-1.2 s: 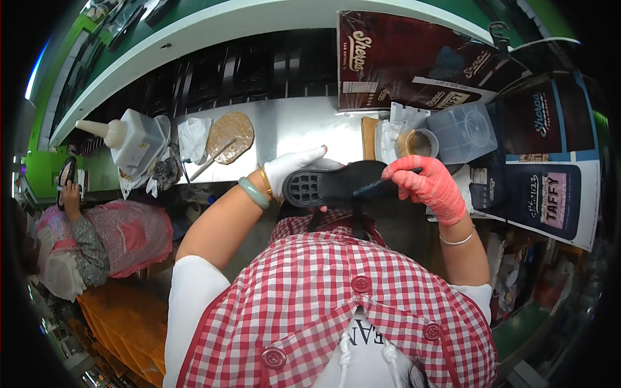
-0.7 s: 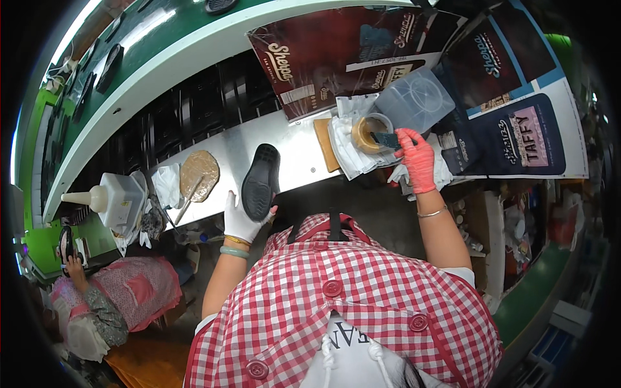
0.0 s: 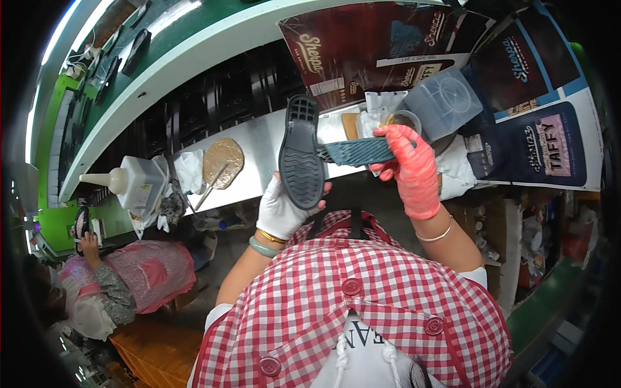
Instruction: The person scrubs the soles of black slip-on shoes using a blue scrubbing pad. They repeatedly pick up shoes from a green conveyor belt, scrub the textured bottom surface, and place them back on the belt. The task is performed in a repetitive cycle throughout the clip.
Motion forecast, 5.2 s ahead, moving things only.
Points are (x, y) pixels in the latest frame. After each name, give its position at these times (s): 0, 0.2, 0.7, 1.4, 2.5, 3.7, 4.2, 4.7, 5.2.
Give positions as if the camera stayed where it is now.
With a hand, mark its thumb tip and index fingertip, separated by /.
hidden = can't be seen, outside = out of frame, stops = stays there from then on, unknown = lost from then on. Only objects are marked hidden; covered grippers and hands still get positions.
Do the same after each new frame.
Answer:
black rubber shoe sole: (302, 155) (302, 147) (306, 144) (306, 149) (324, 172) (318, 197) (319, 200) (320, 194) (282, 167)
blue scrubbing brush: (359, 151) (333, 162) (329, 147) (331, 126) (322, 194) (327, 192) (354, 195) (314, 189) (352, 115)
left hand: (274, 171)/(306, 162) (272, 170)/(310, 157) (277, 173)/(315, 156) (277, 181)/(315, 163) (287, 164)/(324, 169) (290, 169)/(311, 193) (284, 168)/(308, 197) (299, 164)/(324, 184) (254, 159)/(286, 161)
right hand: (394, 133)/(380, 135) (361, 143)/(346, 143) (355, 131)/(344, 127) (358, 103)/(347, 107) (333, 172)/(324, 176) (330, 177)/(327, 180) (366, 178)/(360, 180) (342, 212)/(333, 198) (398, 152)/(395, 129)

